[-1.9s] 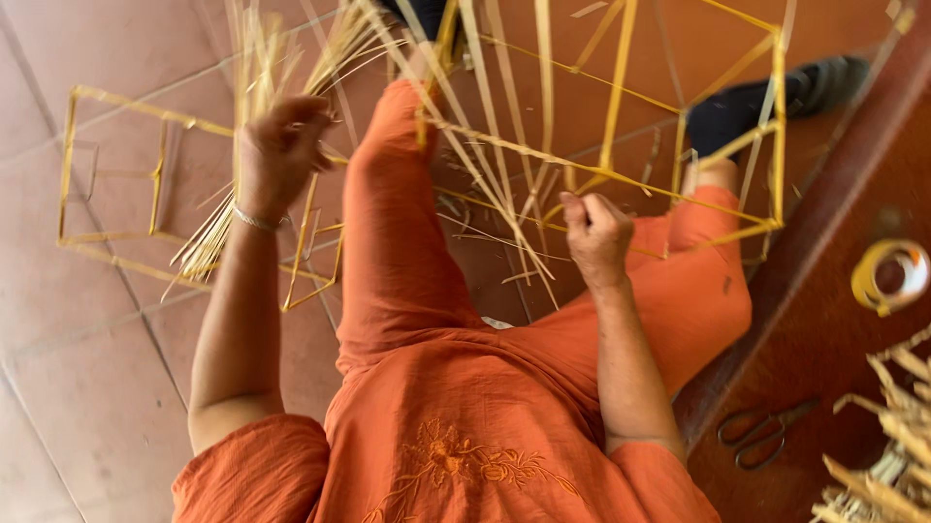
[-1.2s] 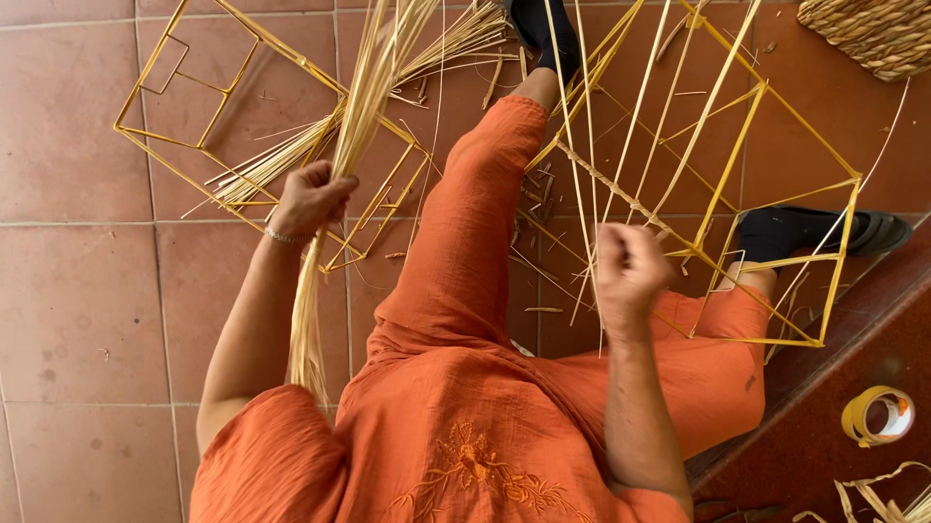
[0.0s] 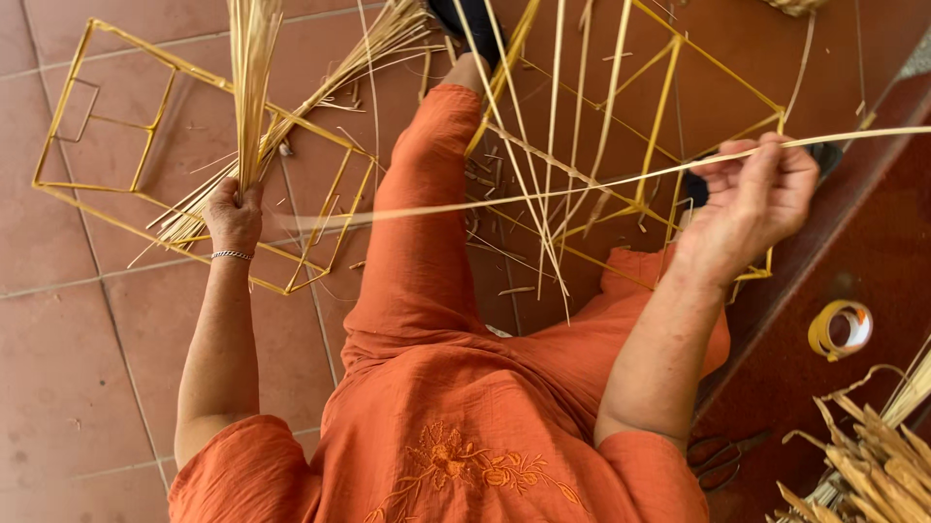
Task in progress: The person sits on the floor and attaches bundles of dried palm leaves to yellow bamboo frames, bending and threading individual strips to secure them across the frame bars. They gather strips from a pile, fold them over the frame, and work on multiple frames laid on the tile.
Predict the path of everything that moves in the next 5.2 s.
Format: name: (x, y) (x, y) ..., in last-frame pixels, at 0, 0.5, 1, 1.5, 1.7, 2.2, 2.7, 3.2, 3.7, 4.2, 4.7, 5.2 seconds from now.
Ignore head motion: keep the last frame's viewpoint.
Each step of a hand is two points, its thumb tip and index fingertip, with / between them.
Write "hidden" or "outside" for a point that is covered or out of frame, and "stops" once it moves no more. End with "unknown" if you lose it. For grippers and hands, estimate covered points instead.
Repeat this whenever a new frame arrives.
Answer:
bundle of thin pale strips: (252, 109) (282, 105) stops
single long pale strip: (655, 173) (669, 186) (469, 219) (581, 129) (588, 133) (585, 126) (583, 124) (578, 119) (598, 123) (575, 98) (591, 117) (584, 104)
yellow box-shaped frame: (633, 138) (633, 138) (633, 138) (633, 138) (633, 138) (608, 160) (609, 158) (599, 159) (591, 155) (594, 155) (602, 154) (602, 152)
left hand: (263, 175)/(257, 184) (460, 229)/(472, 207) (483, 145)/(490, 140) (601, 23)/(612, 24) (621, 85)/(611, 87) (582, 148)/(574, 151) (576, 165)/(571, 155) (559, 180)/(567, 175) (552, 180)/(551, 182) (548, 166)/(556, 166) (554, 184)/(570, 179) (551, 200)/(561, 177)
right hand: (767, 140)/(766, 141) (789, 159)/(782, 153) (702, 197)/(686, 189) (554, 220)/(562, 224) (563, 228)/(566, 234) (589, 224)/(584, 223) (617, 183)/(602, 180) (560, 205)/(553, 203) (540, 207)/(547, 217) (538, 205)/(537, 211) (582, 217)/(591, 207) (598, 200)/(599, 200)

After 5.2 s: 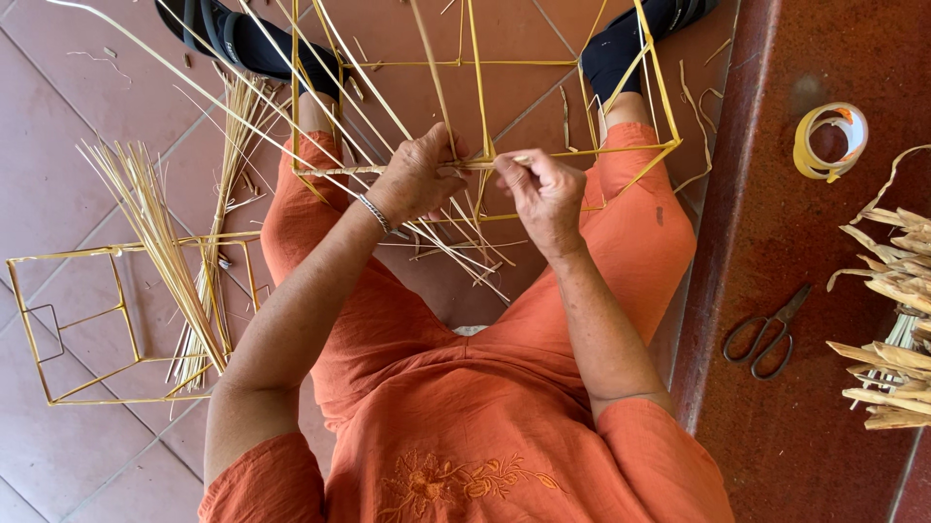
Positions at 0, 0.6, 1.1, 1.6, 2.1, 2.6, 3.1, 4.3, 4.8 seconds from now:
single long pale strip: (435, 76) (644, 83) (457, 68) (494, 56) (452, 55) (406, 61) hidden hidden hidden
yellow box-shaped frame: (480, 109) (478, 109) (480, 109) (480, 110) (477, 108) (476, 108) (456, 99) (445, 61) (439, 53)
bundle of wide dried leaves: (893, 323) (893, 323) (893, 323) (893, 323) (893, 323) (893, 323) (893, 323) outside outside
left hand: (463, 180)/(458, 153) (469, 166)/(469, 163) (477, 168)/(468, 145) (477, 162)/(477, 156) (470, 163)/(463, 142) (467, 171)/(475, 153) (459, 166)/(471, 158) (391, 114)/(386, 88) (378, 107)/(372, 90)
right hand: (496, 159)/(500, 157) (481, 115)/(494, 103) (491, 157)/(503, 156) (491, 120)/(500, 111) (491, 171)/(499, 169) (492, 135)/(506, 147) (513, 181)/(515, 182) (856, 360)/(859, 374) (851, 418)/(860, 425)

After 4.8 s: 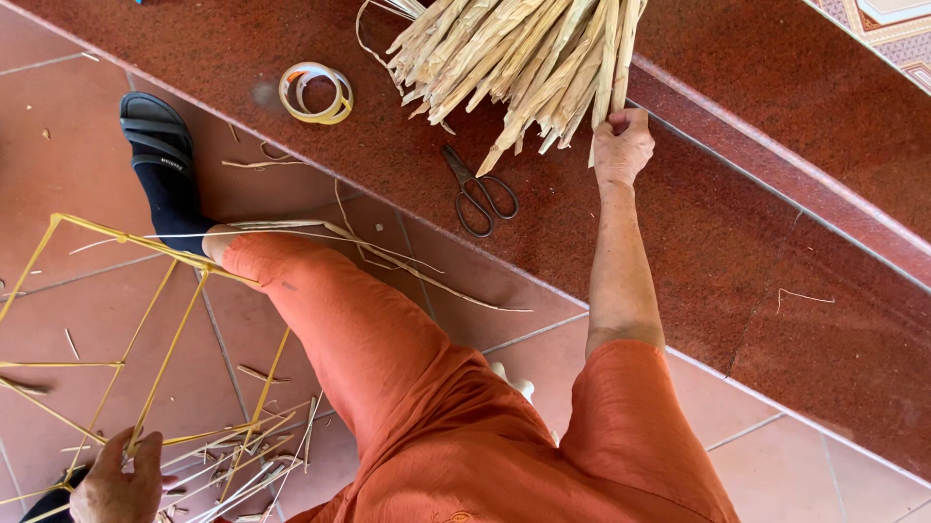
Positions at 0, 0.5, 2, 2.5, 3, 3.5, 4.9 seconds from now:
bundle of wide dried leaves: (521, 52) (516, 40) (578, 75) (574, 62) (592, 77) (592, 72) (591, 81)
left hand: (158, 438)/(144, 434) (148, 440)/(146, 441) (143, 454)/(132, 457) (155, 464)/(140, 460) (152, 463)/(138, 462) (153, 462)/(134, 461) (149, 461)/(129, 461)
right hand: (606, 118)/(613, 115) (475, 65)/(479, 22) (627, 117)/(602, 106) (514, 110)/(517, 84) (591, 138)/(593, 125) (572, 144)/(589, 138) (575, 139)/(587, 139)

